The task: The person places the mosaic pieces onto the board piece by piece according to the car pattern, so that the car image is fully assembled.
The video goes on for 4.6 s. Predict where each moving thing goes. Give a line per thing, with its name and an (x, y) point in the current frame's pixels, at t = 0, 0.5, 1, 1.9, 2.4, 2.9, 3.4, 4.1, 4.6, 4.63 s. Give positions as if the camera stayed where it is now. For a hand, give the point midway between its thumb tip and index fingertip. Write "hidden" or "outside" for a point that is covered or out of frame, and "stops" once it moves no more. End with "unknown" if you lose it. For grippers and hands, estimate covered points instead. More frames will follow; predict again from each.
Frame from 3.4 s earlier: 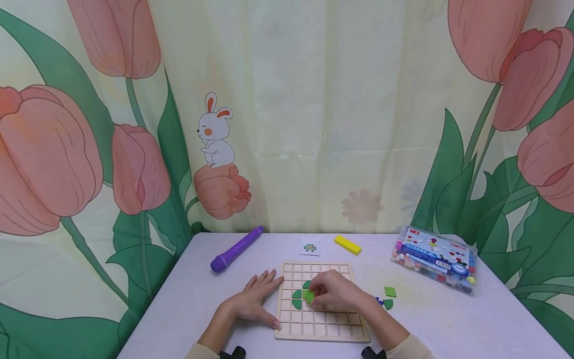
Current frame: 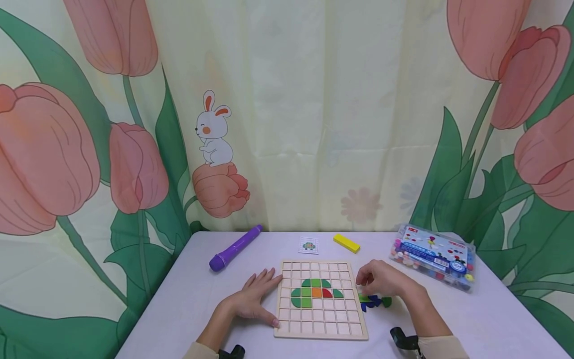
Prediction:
light green square tile: (362, 297) (362, 296) (361, 291) (359, 285) (346, 282) (330, 288) (322, 297) (318, 301) stops
right hand: (363, 292) (365, 298) (363, 294) (361, 284) (347, 280) (331, 287) (321, 296) (318, 300) stops

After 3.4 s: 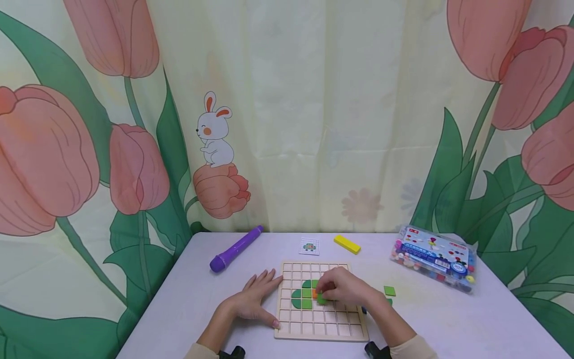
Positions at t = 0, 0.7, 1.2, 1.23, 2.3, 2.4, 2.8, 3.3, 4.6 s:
right hand: (322, 297) (318, 301) (317, 304) (317, 305) (317, 307) (317, 305) (325, 292) (351, 282) (388, 291)

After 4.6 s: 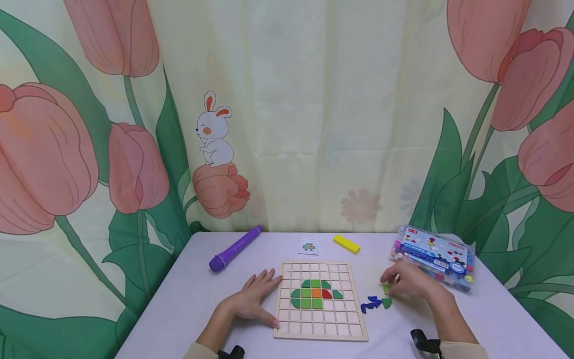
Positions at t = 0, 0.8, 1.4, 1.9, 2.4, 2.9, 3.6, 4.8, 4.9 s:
light green square tile: (387, 289) (388, 289) (367, 277) (351, 281) (339, 291) (332, 295) (328, 302) stops
right hand: (387, 290) (388, 292) (369, 279) (353, 281) (340, 291) (334, 295) (330, 302) stops

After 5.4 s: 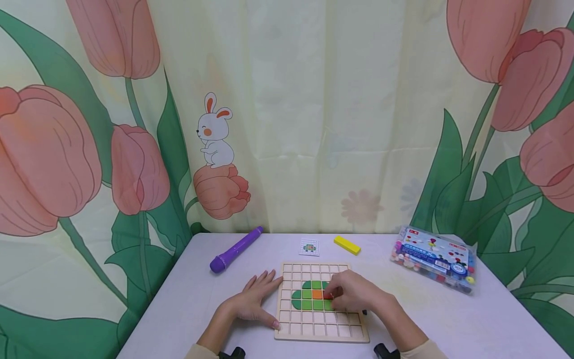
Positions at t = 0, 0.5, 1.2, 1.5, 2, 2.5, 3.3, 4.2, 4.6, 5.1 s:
dark green quarter-circle tile: (387, 304) (387, 304) (387, 304) (386, 304) (386, 303) (386, 302) (381, 293) (354, 282) (340, 285) (339, 296)
right hand: (331, 304) (352, 286) (384, 295) (390, 304) (389, 306) (390, 305) (384, 297) (356, 282) (343, 284) (342, 295)

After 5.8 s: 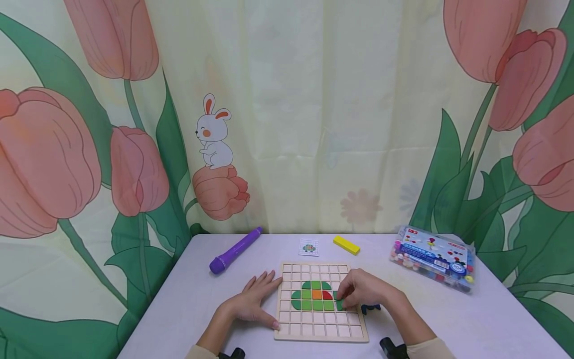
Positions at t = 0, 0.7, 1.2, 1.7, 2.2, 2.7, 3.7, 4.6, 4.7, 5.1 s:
blue semicircle tile: (372, 298) (372, 298) (372, 298) (372, 298) (372, 298) (371, 297) (371, 295) (365, 289) (360, 286) (338, 288)
right hand: (342, 305) (341, 307) (341, 303) (359, 292) (371, 297) (372, 299) (372, 297) (367, 293) (361, 290) (339, 289)

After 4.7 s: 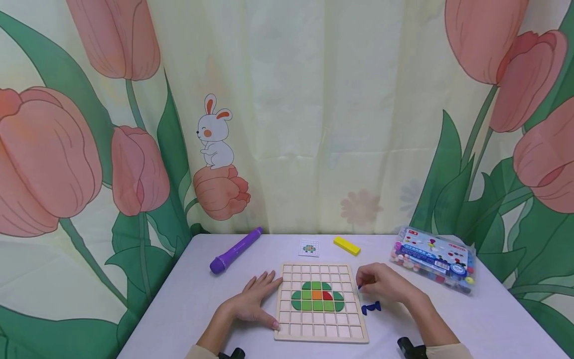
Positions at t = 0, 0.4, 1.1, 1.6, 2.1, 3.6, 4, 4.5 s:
blue semicircle tile: (360, 287) (338, 288) (312, 297) (308, 306) (306, 315) (305, 319) stops
right hand: (362, 291) (338, 290) (313, 300) (310, 308) (306, 317) (306, 324) (307, 314) (333, 292)

